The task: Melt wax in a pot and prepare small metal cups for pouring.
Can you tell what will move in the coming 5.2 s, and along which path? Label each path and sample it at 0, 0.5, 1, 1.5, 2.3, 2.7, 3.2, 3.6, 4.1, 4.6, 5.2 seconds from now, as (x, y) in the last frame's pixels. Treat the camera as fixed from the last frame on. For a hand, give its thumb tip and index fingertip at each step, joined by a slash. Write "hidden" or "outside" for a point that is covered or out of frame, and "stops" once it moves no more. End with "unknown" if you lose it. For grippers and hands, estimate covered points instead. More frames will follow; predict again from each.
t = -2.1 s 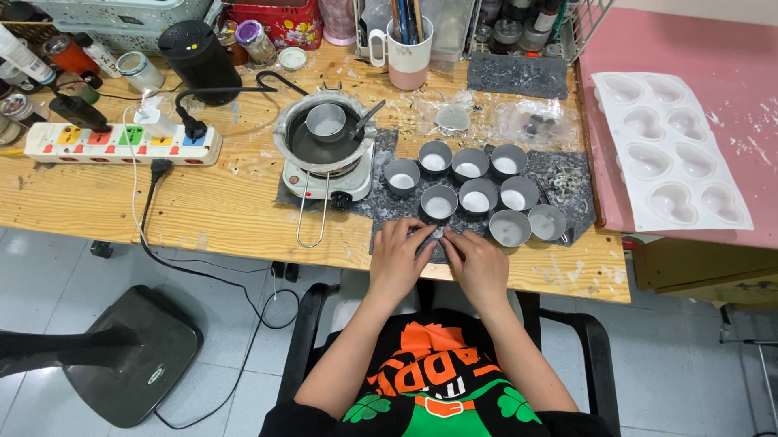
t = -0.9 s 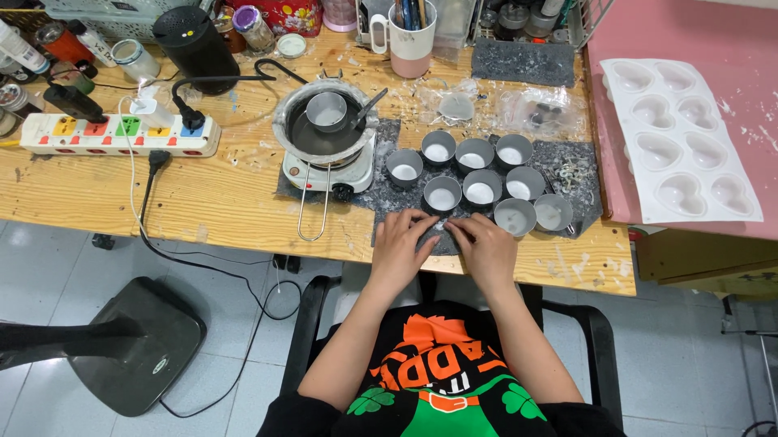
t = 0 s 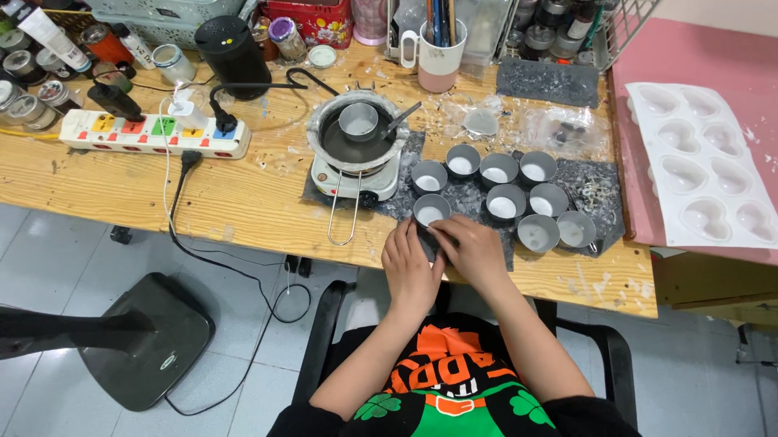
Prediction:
small metal cup: (462, 161) (462, 161) (462, 161) (462, 161) (462, 161) (462, 161) (462, 161) (463, 163) (462, 161) (464, 160) (475, 145)
left hand: (440, 255)/(412, 223) (444, 238)/(412, 205) (443, 234)/(419, 202) (443, 237)/(420, 201) (443, 232)/(437, 224) (436, 228)/(437, 218) (438, 230)/(433, 209) (435, 230)/(431, 209) (488, 242)/(470, 217) (474, 212)/(469, 211) (468, 202)/(453, 174)
right hand: (434, 231)/(437, 224) (440, 197)/(441, 193) (426, 191)/(431, 183) (434, 167)/(442, 169) (435, 185)/(439, 177) (436, 187)/(437, 183) (455, 170)/(450, 161) (470, 177)/(470, 175) (465, 178)/(466, 173) (467, 173)/(467, 173) (482, 149)/(485, 148)

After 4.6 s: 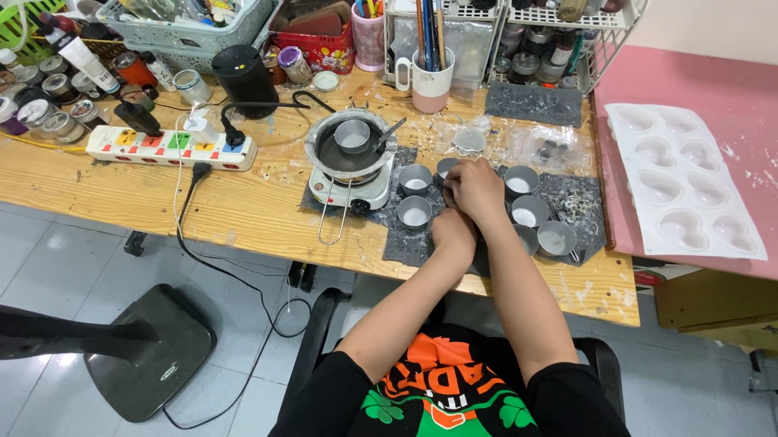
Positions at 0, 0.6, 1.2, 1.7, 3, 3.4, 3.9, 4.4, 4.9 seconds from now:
small metal cup: (447, 171) (458, 157) (467, 149) (444, 178) (443, 185) stops
left hand: (461, 223)/(458, 221) (456, 213)/(442, 186) (457, 212)/(449, 184) (461, 235)/(449, 221) (430, 211)/(423, 189) (417, 197)/(422, 195) (415, 196)/(421, 196) (435, 195)/(427, 160) (438, 202)/(431, 170)
right hand: (450, 183)/(450, 183) (464, 160)/(467, 160) (487, 139)/(482, 146) (446, 192)/(449, 187) (441, 203)/(445, 166) (440, 205)/(446, 171) (440, 204)/(449, 170) (442, 205)/(449, 172) (479, 175)/(482, 154)

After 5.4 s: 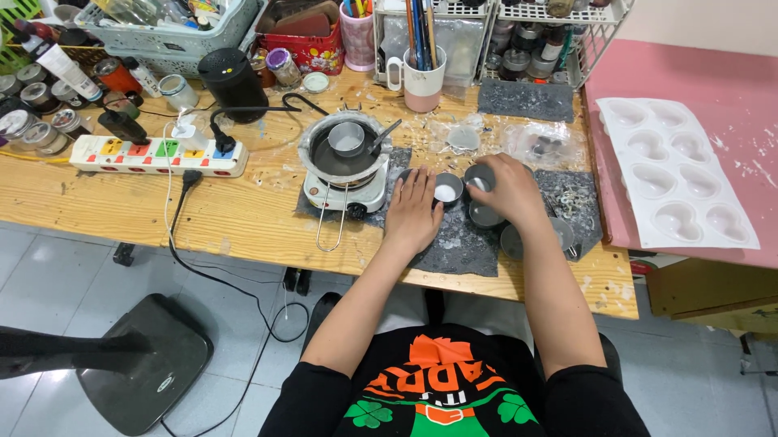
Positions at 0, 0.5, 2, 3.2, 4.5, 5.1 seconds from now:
small metal cup: (485, 212) (485, 212) (489, 208) (450, 216) stops
small metal cup: (512, 240) (512, 240) hidden hidden (551, 205) (489, 140)
left hand: (439, 205)/(429, 171) (472, 229)/(464, 219) (487, 254)/(473, 234) (479, 277)/(470, 247) (515, 271)/(505, 234) (518, 228)/(494, 198)
right hand: (472, 190)/(480, 164) (473, 187)/(480, 182) (486, 217)/(491, 218) (452, 240)/(450, 230) (543, 227)/(549, 219) (488, 151)/(491, 143)

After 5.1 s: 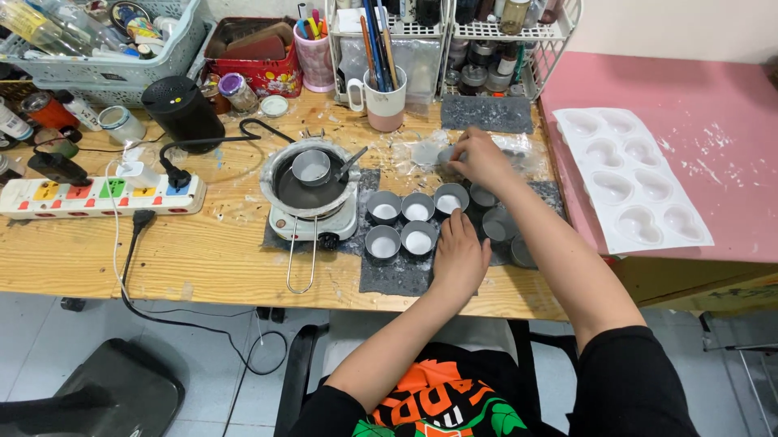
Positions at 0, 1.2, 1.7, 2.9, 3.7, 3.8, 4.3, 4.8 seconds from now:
small metal cup: (483, 195) (483, 195) (483, 195) (483, 195) (487, 190) (487, 191) (491, 173) (481, 189)
left hand: (488, 244)/(461, 216) (490, 258)/(451, 224) (488, 255)/(450, 223) (492, 268)/(461, 229) (494, 272)/(476, 238) (494, 272)/(476, 237) (494, 270)/(475, 237) (498, 282)/(485, 252)
right hand: (451, 168)/(454, 160) (458, 192)/(461, 189) (470, 193)/(470, 189) (449, 219)/(453, 213) (483, 198)/(492, 174) (485, 197)/(491, 181) (496, 158)/(499, 161) (490, 188)/(494, 187)

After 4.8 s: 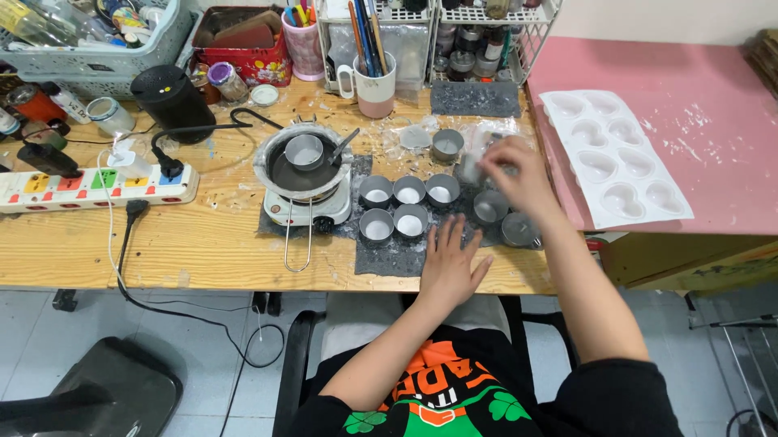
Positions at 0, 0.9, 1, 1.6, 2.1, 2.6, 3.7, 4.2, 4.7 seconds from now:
small metal cup: (472, 169) (439, 218) stops
small metal cup: (490, 206) (489, 209) (487, 208) (489, 204) (490, 200) (533, 149) (475, 184) stops
small metal cup: (519, 229) (519, 229) (519, 229) (519, 229) (519, 229) (519, 229) (519, 229) (519, 225) (499, 206)
left hand: (490, 259)/(477, 231) (501, 293)/(488, 248) (497, 286)/(491, 252) (503, 260)/(477, 221) (505, 259)/(475, 223) (511, 260)/(476, 224) (512, 262)/(491, 220) (507, 258)/(490, 213) (507, 284)/(491, 231)
right hand: (480, 167)/(484, 166) (486, 225)/(492, 213) (486, 223)/(490, 218) (487, 221)/(490, 217) (495, 200)/(496, 199) (547, 152)/(545, 154) (562, 231)/(564, 223) (514, 248)/(535, 218) (492, 225)/(514, 198)

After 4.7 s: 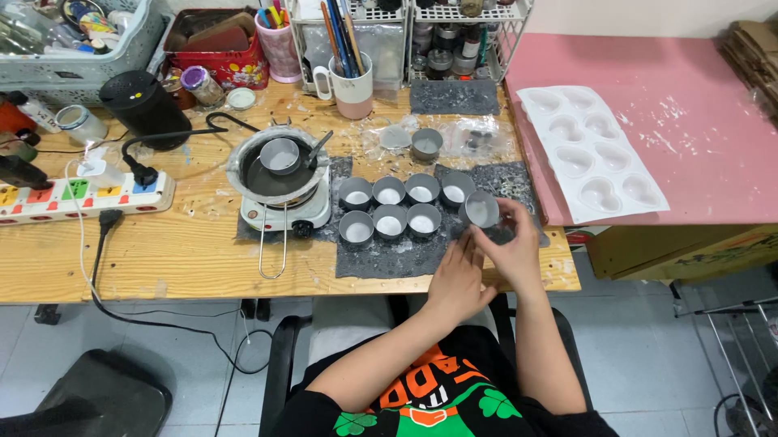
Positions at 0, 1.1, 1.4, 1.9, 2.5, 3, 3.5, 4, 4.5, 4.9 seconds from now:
small metal cup: (481, 210) (399, 165) stops
metal spoon: (319, 148) (319, 148) (319, 148) (319, 148) (319, 148) (319, 148) (302, 150) (273, 136) (262, 156) (273, 161)
small metal cup: (280, 155) (280, 155) (280, 155) (280, 155) (280, 155) (280, 155) (280, 155) (244, 152) (251, 150) (255, 155)
metal tweezers: hidden hidden hidden (496, 211) (487, 228) (487, 228) hidden hidden hidden hidden
left hand: (493, 287)/(475, 234) (490, 271)/(478, 237) (476, 254)/(464, 221) (491, 266)/(484, 238) (376, 290)/(398, 280) (241, 252)/(309, 247) (282, 223)/(299, 236) (291, 225)/(306, 235) stops
right hand: (475, 228)/(497, 201) (450, 209)/(458, 170) (502, 216)/(519, 206) (494, 225)/(509, 227) (472, 170)/(467, 146) (433, 148)/(431, 133) (314, 146)/(308, 141) (303, 137)/(293, 129) (299, 169)/(287, 159) (308, 181)/(293, 174)

